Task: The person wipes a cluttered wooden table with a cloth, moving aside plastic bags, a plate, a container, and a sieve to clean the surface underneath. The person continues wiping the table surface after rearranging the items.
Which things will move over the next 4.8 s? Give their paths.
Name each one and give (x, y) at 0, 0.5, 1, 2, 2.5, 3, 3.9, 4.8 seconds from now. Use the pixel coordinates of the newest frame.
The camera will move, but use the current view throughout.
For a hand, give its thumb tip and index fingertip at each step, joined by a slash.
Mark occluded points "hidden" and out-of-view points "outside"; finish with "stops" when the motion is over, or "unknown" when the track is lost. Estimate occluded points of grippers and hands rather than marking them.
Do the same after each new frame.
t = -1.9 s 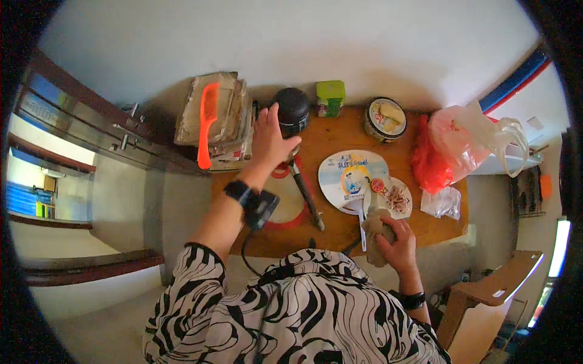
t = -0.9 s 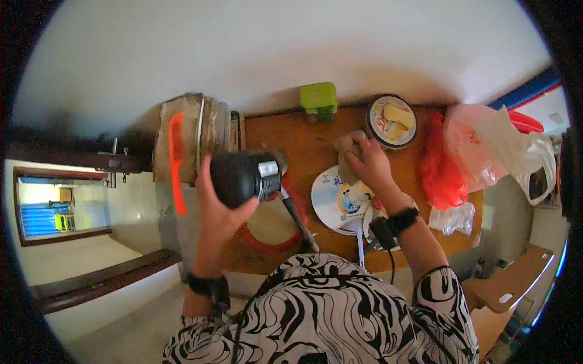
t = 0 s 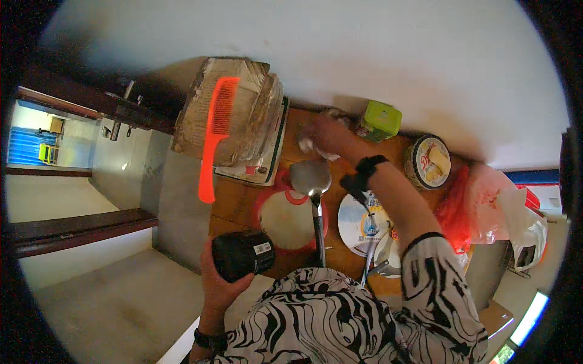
beige wiping cloth: (319, 132) (331, 132) (305, 124) (379, 177) (372, 190) (427, 246) (341, 303) (250, 209)
black plastic jar: (242, 255) (241, 259) (242, 265) (316, 111) (314, 117) stops
round red-framed mirror: (289, 218) (289, 218) (289, 218) (289, 218) (289, 218) (289, 218) (291, 235) (188, 234)
metal spatula with dark handle: (316, 206) (316, 206) (316, 206) (316, 206) (316, 206) (350, 218) (347, 271) (347, 271)
left hand: (249, 277)/(210, 240) (247, 281)/(209, 245) (249, 286)/(209, 250) (320, 130)/(300, 83) (322, 239)/(307, 235) (348, 232)/(339, 223) (293, 213)/(292, 205) (145, 246)/(145, 239)
right hand: (314, 146)/(300, 137) (328, 133)/(331, 127) (302, 134)/(294, 125) (339, 189)/(334, 172) (339, 186)/(336, 170) (412, 185)/(416, 166) (374, 206)/(379, 182) (253, 205)/(249, 191)

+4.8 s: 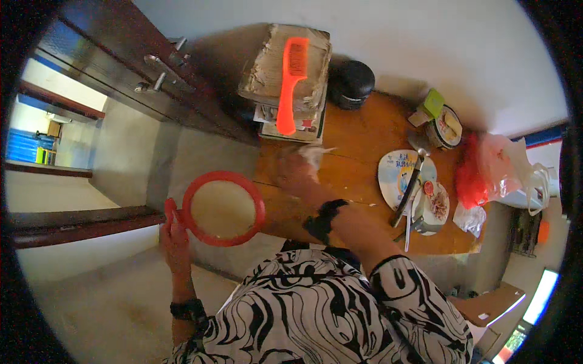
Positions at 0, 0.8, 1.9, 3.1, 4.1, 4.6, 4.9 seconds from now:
beige wiping cloth: (308, 159) (336, 183) (405, 216) (405, 216) (354, 198) (348, 201) (373, 222)
round red-framed mirror: (223, 208) (224, 195) (364, 174) (364, 108) (364, 103) stops
metal spatula with dark handle: (413, 179) (413, 179) (425, 178) stops
left hand: (174, 224)/(172, 219) (172, 211)/(177, 212) (348, 138)/(343, 129) (318, 142)/(311, 129) (289, 205)/(289, 200) (272, 228)/(273, 223) (273, 228)/(276, 223)
right hand: (287, 179)/(282, 165) (327, 194)/(325, 177) (406, 211)/(416, 206) (377, 103)/(383, 98) (340, 215)/(333, 196) (340, 213)/(342, 196) (360, 235)/(368, 216)

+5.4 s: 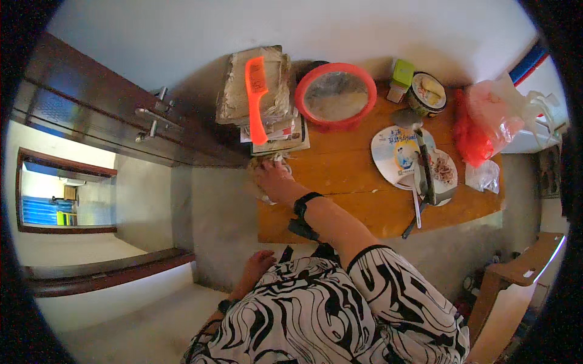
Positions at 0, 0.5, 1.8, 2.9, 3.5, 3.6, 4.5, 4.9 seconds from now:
beige wiping cloth: (268, 171) (350, 193) (368, 63) (343, 151) (247, 173) (244, 173) (259, 228) (333, 207)
round red-framed mirror: (335, 95) (335, 95) (347, 106) (341, 90) (339, 98) stops
left hand: (273, 257)/(271, 253) (288, 218)/(289, 211) (323, 81)/(325, 83) (328, 77)/(324, 54) (276, 281)/(276, 272) (276, 282)/(276, 274) (274, 278)/(273, 269) (279, 268)/(281, 258)
right hand: (270, 189)/(262, 177) (358, 212)/(353, 196) (341, 112)/(341, 94) (335, 182)/(333, 165) (279, 189)/(271, 177) (273, 190)/(264, 177) (290, 239)/(278, 232) (347, 222)/(342, 212)

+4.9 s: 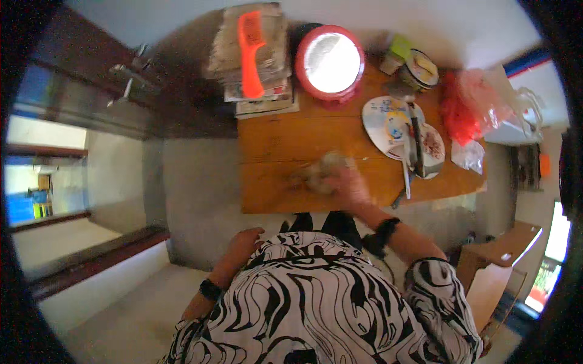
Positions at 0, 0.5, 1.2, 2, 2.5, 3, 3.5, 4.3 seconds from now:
beige wiping cloth: (323, 173) (354, 193) (441, 214) (418, 185) (328, 157) (275, 196) (417, 199) (474, 174)
white paddle fan with red print: (428, 147) (428, 147) (426, 146) (404, 113) stops
cleaver with black handle: (414, 174) (414, 174) (414, 169) (396, 138) stops
left hand: (262, 243)/(264, 232) (308, 206)/(308, 200) (394, 186)/(391, 158) (338, 162)/(330, 141) (241, 222)/(235, 208) (246, 239)/(242, 228) (293, 206)/(293, 194) (335, 215)/(335, 204)
right hand: (331, 191)/(326, 181) (361, 208)/(356, 193) (447, 216)/(445, 209) (402, 206)/(408, 188) (331, 180)/(333, 164) (287, 223)/(275, 206) (417, 213)/(423, 199) (473, 173)/(477, 169)

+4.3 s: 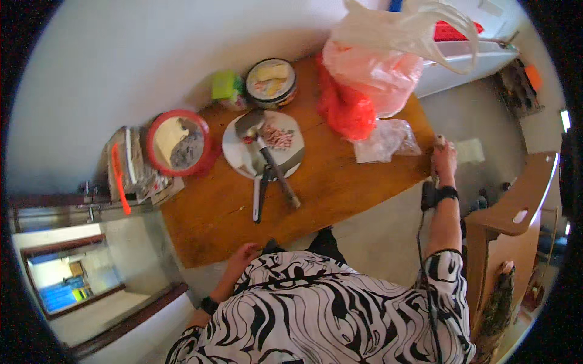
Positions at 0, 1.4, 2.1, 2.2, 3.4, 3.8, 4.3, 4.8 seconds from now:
beige wiping cloth: (438, 147) (204, 187) (218, 218) (216, 218) (218, 143) (215, 185) (210, 182) (209, 167)
round red-framed mirror: (178, 142) (178, 142) (177, 143) (181, 141) (170, 109) (203, 110) (194, 112) (193, 114)
left hand: (257, 254)/(256, 243) (215, 290)/(214, 285) (150, 147)/(148, 135) (152, 142)/(150, 132) (142, 115)/(138, 101) (179, 103)/(178, 92) (168, 105)/(159, 83) (116, 211)/(106, 193)
right hand: (435, 148)/(442, 140) (214, 202)/(208, 187) (233, 238)/(226, 224) (231, 239)/(224, 225) (211, 156)/(214, 147) (219, 204)/(215, 192) (217, 200)/(212, 183) (208, 181)/(207, 170)

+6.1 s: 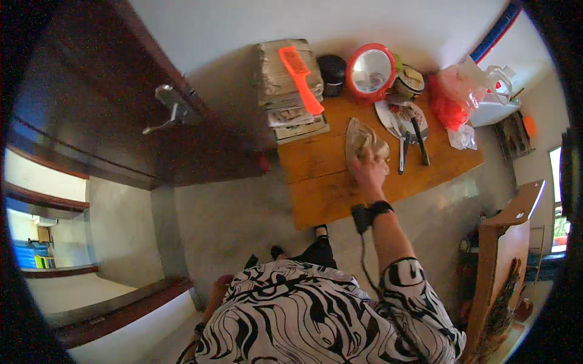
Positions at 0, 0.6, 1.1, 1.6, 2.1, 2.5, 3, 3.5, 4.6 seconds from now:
beige wiping cloth: (364, 143) (372, 143) (361, 195) (350, 191) (456, 171) (421, 172) (398, 189) (303, 150) (416, 213)
left hand: (234, 280)/(234, 274) (255, 266)/(257, 260) (257, 256)/(254, 253) (281, 237)/(279, 231) (339, 227)/(340, 221) (351, 230)/(350, 224) (326, 248)/(321, 244) (281, 290)/(279, 286) (301, 182)/(298, 177)
right hand: (351, 163)/(361, 149) (376, 157)/(378, 151) (372, 206)/(369, 199) (348, 210)/(346, 200) (456, 178)/(456, 174) (426, 185)/(425, 179) (397, 210)/(395, 201) (298, 169)/(295, 156) (420, 208)/(417, 201)

